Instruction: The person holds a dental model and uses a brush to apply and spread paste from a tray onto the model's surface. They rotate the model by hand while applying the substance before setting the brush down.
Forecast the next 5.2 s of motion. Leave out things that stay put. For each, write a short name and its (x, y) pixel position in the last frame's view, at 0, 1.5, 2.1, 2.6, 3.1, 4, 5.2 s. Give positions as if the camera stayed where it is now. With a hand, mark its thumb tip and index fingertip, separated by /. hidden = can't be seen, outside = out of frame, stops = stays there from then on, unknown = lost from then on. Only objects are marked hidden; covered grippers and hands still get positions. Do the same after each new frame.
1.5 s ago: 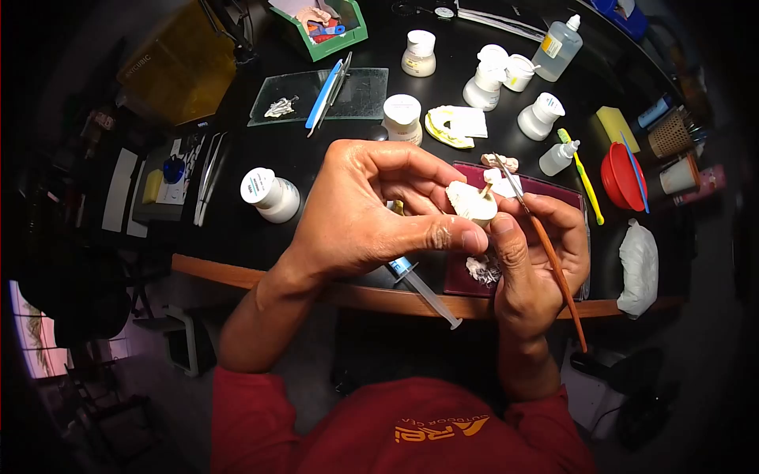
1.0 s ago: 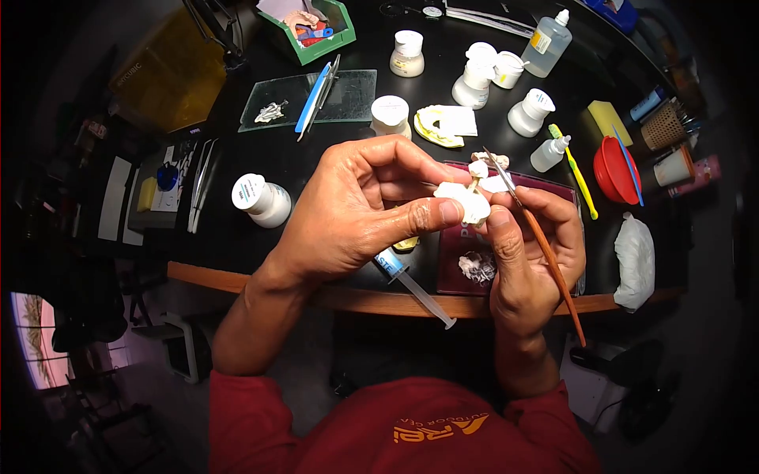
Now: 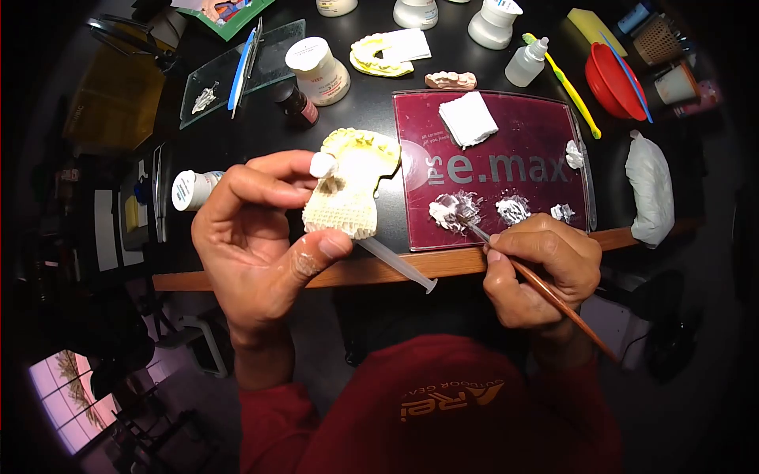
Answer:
cream honeycomb dental holder with white crown on a pin: (340, 206) (363, 238) (373, 240) (396, 238) (398, 236) (402, 233) (396, 237)
fine brush with orange-brown wooden handle: (534, 280) (520, 285) (484, 288) (517, 256) (543, 266) (482, 327) (470, 330)
left hand: (349, 242)/(296, 194) (382, 270)/(330, 231) (386, 276)/(337, 232) (368, 272)/(342, 240) (389, 278)/(335, 256) stops
right hand: (499, 252)/(500, 244) (485, 255)/(483, 249) (417, 277)/(443, 245) (440, 233)/(472, 209) (503, 247)/(519, 217) (451, 304)/(470, 302) (438, 312)/(455, 320)

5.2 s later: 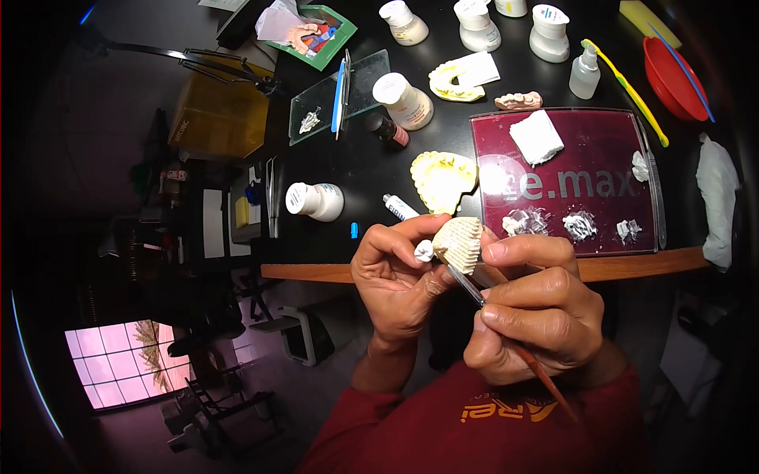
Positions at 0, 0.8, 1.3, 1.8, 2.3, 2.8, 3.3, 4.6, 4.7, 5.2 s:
cream honeycomb dental holder with white crown on a pin: (457, 243) (457, 244) (455, 246) (457, 245) (454, 246) (436, 265) (431, 271) (435, 282) (434, 281) (386, 313)
fine brush with orange-brown wooden handle: (504, 325) (505, 327) (502, 327) (504, 325) (505, 327) (555, 314) (544, 258) (544, 257) (548, 256) (524, 326)
right hand: (482, 306)/(489, 312) (484, 306)/(490, 313) (479, 311)/(490, 311) (479, 312)/(490, 311) (480, 313)/(491, 312) (527, 300)/(543, 279) (535, 262)/(536, 245) (533, 254)/(537, 243) (538, 255)/(542, 244) (505, 322)/(513, 318)

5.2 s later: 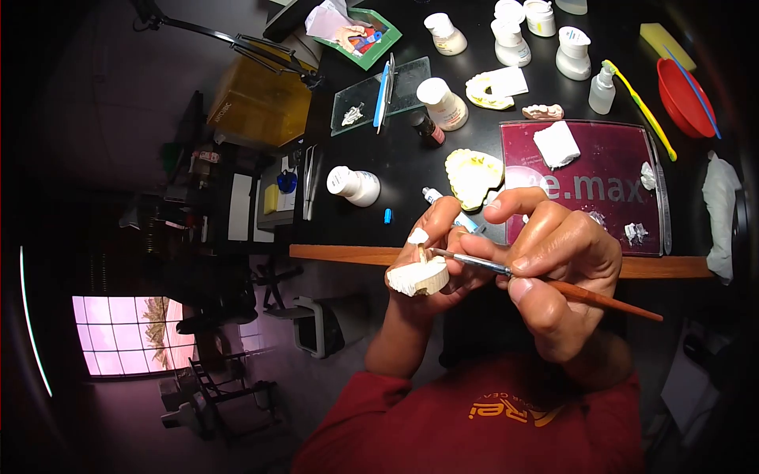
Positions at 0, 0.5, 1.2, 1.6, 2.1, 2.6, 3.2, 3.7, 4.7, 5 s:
cream honeycomb dental holder with white crown on a pin: (419, 276) (420, 282) (434, 288) (435, 288) (436, 280) (436, 277) (433, 279) (430, 279) (429, 281) (453, 281)
fine brush with orange-brown wooden handle: (540, 281) (609, 262) (593, 275) (591, 274) (559, 265) (539, 263) (538, 261) (538, 260) (539, 260) (636, 243)
left hand: (413, 261)/(421, 239) (427, 241)/(421, 244) (445, 233)/(430, 245) (443, 227)/(430, 243) (406, 272)/(430, 233) (411, 252)/(428, 234) (409, 264)/(427, 233) (406, 264)/(428, 232) (424, 235)/(419, 241) (421, 282)/(433, 238)
right hand: (524, 278)/(530, 271) (599, 258)/(608, 250) (578, 256)/(579, 255) (574, 255)/(577, 250) (551, 270)/(557, 249) (516, 264)/(531, 259) (519, 268)/(531, 256) (519, 264)/(534, 255) (518, 266)/(530, 254) (613, 232)/(625, 224)

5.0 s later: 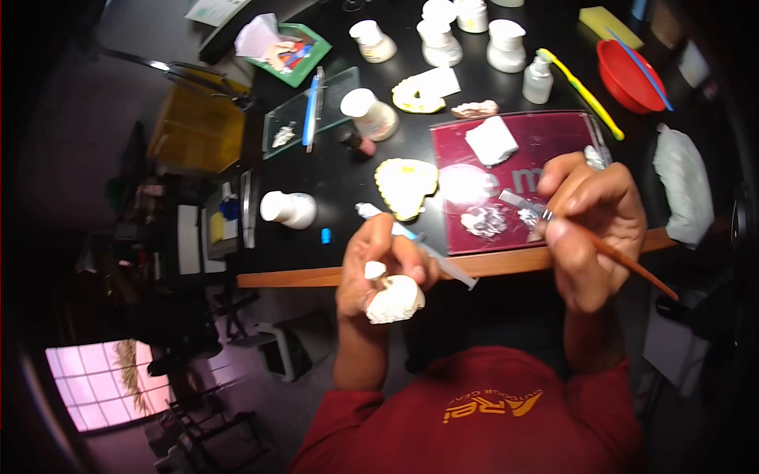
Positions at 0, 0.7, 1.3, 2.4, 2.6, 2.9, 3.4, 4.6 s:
cream honeycomb dental holder with white crown on a pin: (394, 299) (431, 250) (438, 264) (417, 250) (410, 252) (410, 271) (407, 267) (408, 277)
fine brush with orange-brown wooden handle: (584, 236) (704, 160) (681, 92) (443, 357) (445, 362) (460, 322) (436, 356) (476, 299)
left hand: (359, 305)/(368, 257) (431, 276)/(378, 251) (437, 293)/(382, 273) (429, 279)/(373, 263) (422, 278)/(367, 269) (419, 296)/(367, 275) (417, 291)/(367, 268) (414, 298)/(366, 270)
right hand: (557, 228)/(569, 218) (675, 125)/(682, 127) (662, 87)/(663, 88) (431, 370)/(424, 351) (434, 354)/(427, 345) (444, 317)/(442, 300) (427, 355)/(411, 344) (457, 291)/(446, 286)

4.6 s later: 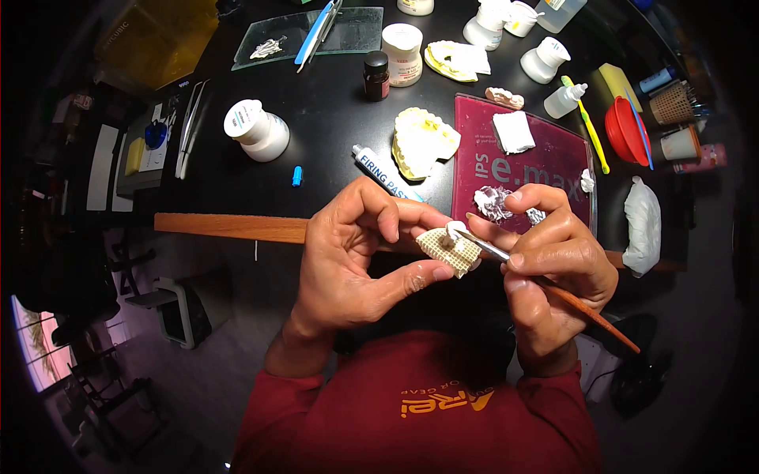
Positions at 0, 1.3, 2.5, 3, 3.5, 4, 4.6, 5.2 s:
cream honeycomb dental holder with white crown on a pin: (451, 248) (450, 249) (454, 239) (456, 238) (454, 237) (454, 238) (445, 237) (439, 237)
fine brush with orange-brown wooden handle: (546, 282) (546, 286) (531, 315) (525, 319) (524, 317) (524, 317) (593, 280) (615, 285)
left hand: (450, 275)/(390, 230) (447, 275)/(389, 231) (446, 269)/(389, 255) (449, 266)/(390, 262) (449, 268)/(391, 264) (450, 268)/(391, 264) (449, 265)/(386, 255) (450, 267)/(377, 251)
right hand: (513, 271)/(517, 264) (514, 270)/(517, 268) (499, 294)/(513, 286) (493, 296)/(503, 291) (491, 292)/(503, 288) (489, 295)/(505, 290) (577, 260)/(585, 250) (597, 264)/(598, 258)

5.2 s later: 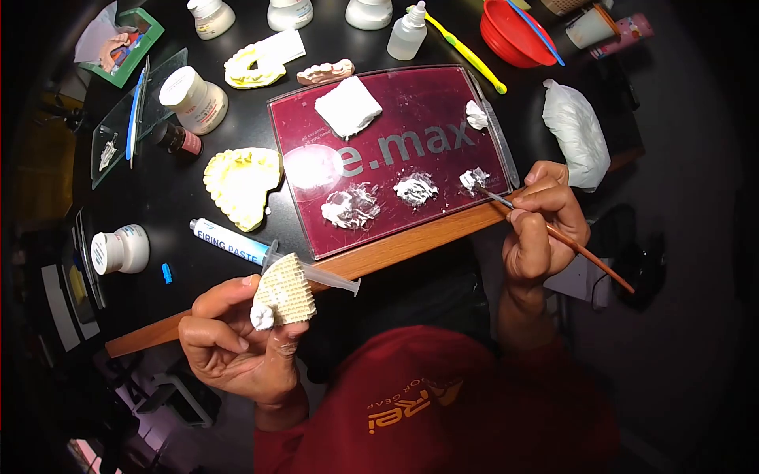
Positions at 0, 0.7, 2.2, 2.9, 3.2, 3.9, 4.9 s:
fine brush with orange-brown wooden handle: (557, 233) (556, 235) (560, 228) (554, 226) (553, 226) (394, 363) (377, 358)
left hand: (301, 325)/(232, 335) (305, 324)/(234, 336) (308, 319)/(240, 334) (310, 320)/(236, 332) (309, 319)/(237, 332) (308, 317)/(247, 333) (306, 317)/(249, 334)
right hand: (523, 216)/(522, 208) (516, 218)/(515, 207) (528, 211)/(524, 201) (516, 213)/(514, 200) (516, 213)/(515, 198) (359, 354)/(362, 345) (347, 342)/(335, 352)

